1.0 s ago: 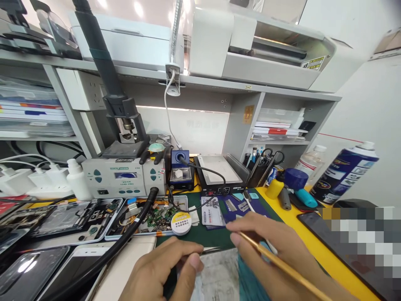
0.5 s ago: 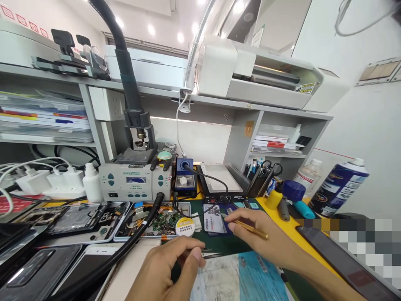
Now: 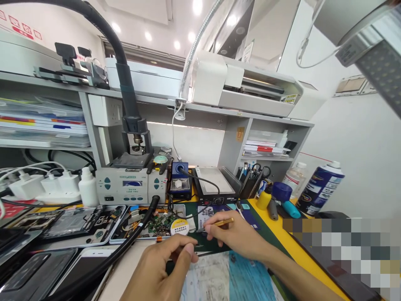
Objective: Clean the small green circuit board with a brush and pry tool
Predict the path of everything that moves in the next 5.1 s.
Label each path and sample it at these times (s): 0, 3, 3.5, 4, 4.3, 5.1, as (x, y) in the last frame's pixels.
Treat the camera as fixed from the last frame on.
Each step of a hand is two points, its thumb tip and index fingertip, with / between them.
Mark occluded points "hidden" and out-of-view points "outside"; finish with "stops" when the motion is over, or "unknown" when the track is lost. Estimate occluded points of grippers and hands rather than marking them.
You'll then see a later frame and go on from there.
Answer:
white toothbrush: (242, 214) (271, 220) (254, 216) (246, 238) (241, 240) (240, 240)
right hand: (206, 225)/(206, 232) (256, 209)/(251, 214) (246, 204)/(232, 221) (232, 233)/(235, 240) (230, 235)/(234, 241) (229, 240)/(230, 243)

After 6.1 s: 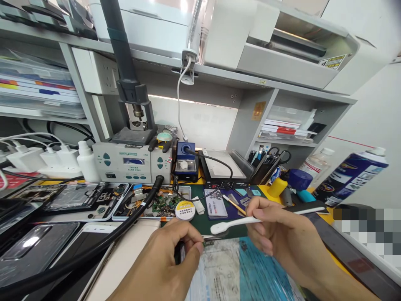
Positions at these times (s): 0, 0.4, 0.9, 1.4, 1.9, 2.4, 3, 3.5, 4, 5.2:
white toothbrush: (263, 218) (255, 224) (261, 220) (256, 224) (252, 225) (256, 224) (252, 221) stops
right hand: (252, 210)/(255, 218) (242, 214)/(246, 225) (247, 213)/(255, 223) (244, 213)/(249, 223) (239, 214)/(243, 224) (241, 213)/(247, 223) (242, 214)/(247, 222) (241, 213)/(245, 222) (243, 213)/(248, 222) (240, 212)/(245, 224)

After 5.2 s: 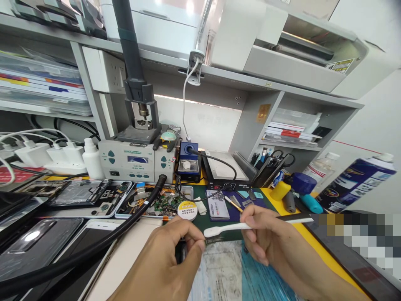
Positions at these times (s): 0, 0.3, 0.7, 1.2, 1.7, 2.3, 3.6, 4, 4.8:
left hand: (206, 234)/(204, 255) (206, 232)/(203, 254) (206, 233)/(203, 256) (206, 235)/(204, 256) (204, 236)/(204, 255) (202, 240)/(204, 255) (209, 242)/(209, 257) stops

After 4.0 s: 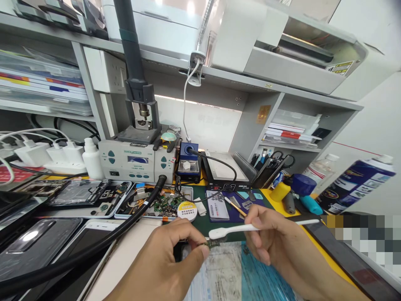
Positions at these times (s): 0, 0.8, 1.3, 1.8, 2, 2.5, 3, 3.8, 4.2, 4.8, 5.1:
white toothbrush: (261, 227) (258, 226) (255, 221) (254, 220) (253, 220) (253, 221) (256, 221) (261, 226) stops
right hand: (249, 217)/(255, 229) (245, 215)/(248, 227) (243, 218)/(242, 225) (241, 212)/(243, 227) (241, 212)/(246, 231) (240, 211)/(247, 232) (242, 214)/(243, 226) (246, 221)/(247, 227) (247, 222)/(246, 225) (249, 229)/(247, 227) (251, 227)/(246, 226)

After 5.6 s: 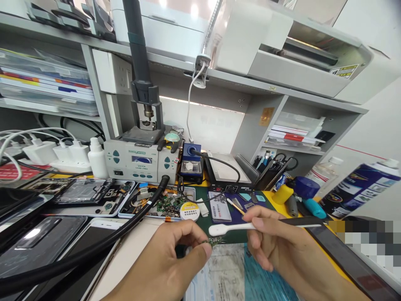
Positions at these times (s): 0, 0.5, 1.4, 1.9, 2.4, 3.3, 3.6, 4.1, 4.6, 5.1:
left hand: (215, 241)/(207, 257) (215, 242)/(206, 257) (216, 243)/(209, 261) (214, 241)/(207, 257) (212, 240)/(207, 257) (210, 239)/(207, 258) (211, 238)/(207, 259) (210, 236)/(207, 258) (208, 233)/(205, 253) (209, 237)/(207, 253)
right hand: (250, 216)/(247, 220) (256, 227)/(255, 228) (246, 213)/(252, 227) (246, 210)/(253, 223) (245, 210)/(252, 225) (247, 210)/(255, 225) (246, 210)/(254, 225) (244, 212)/(251, 229) (245, 211)/(250, 227) (247, 211)/(251, 223)

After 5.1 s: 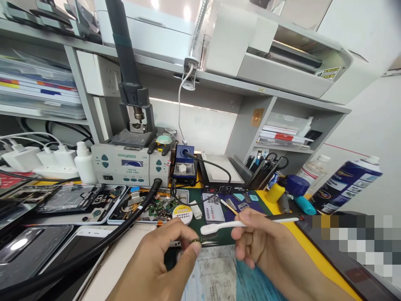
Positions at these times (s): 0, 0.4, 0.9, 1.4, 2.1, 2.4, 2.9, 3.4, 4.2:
white toothbrush: (249, 222) (248, 221) (249, 219) (252, 221) (244, 222) (243, 222) (242, 223) (242, 227) (242, 228)
small green circuit board: (202, 240) (206, 242) (202, 235) (208, 240) (197, 221) (197, 223) (199, 228) (202, 233) (201, 234)
left hand: (199, 240)/(197, 256) (198, 241)/(199, 259) (200, 236)/(200, 246) (205, 240)/(204, 239) (190, 222)/(192, 219) (190, 223)/(193, 224) (189, 229)/(193, 226) (191, 232)/(196, 238) (192, 234)/(201, 234)
right hand: (237, 212)/(241, 224) (235, 212)/(242, 223) (237, 208)/(236, 219) (236, 205)/(238, 222) (231, 215)/(230, 224) (231, 216)/(230, 226) (231, 217)/(230, 227) (229, 219)/(229, 231) (228, 222)/(226, 229)

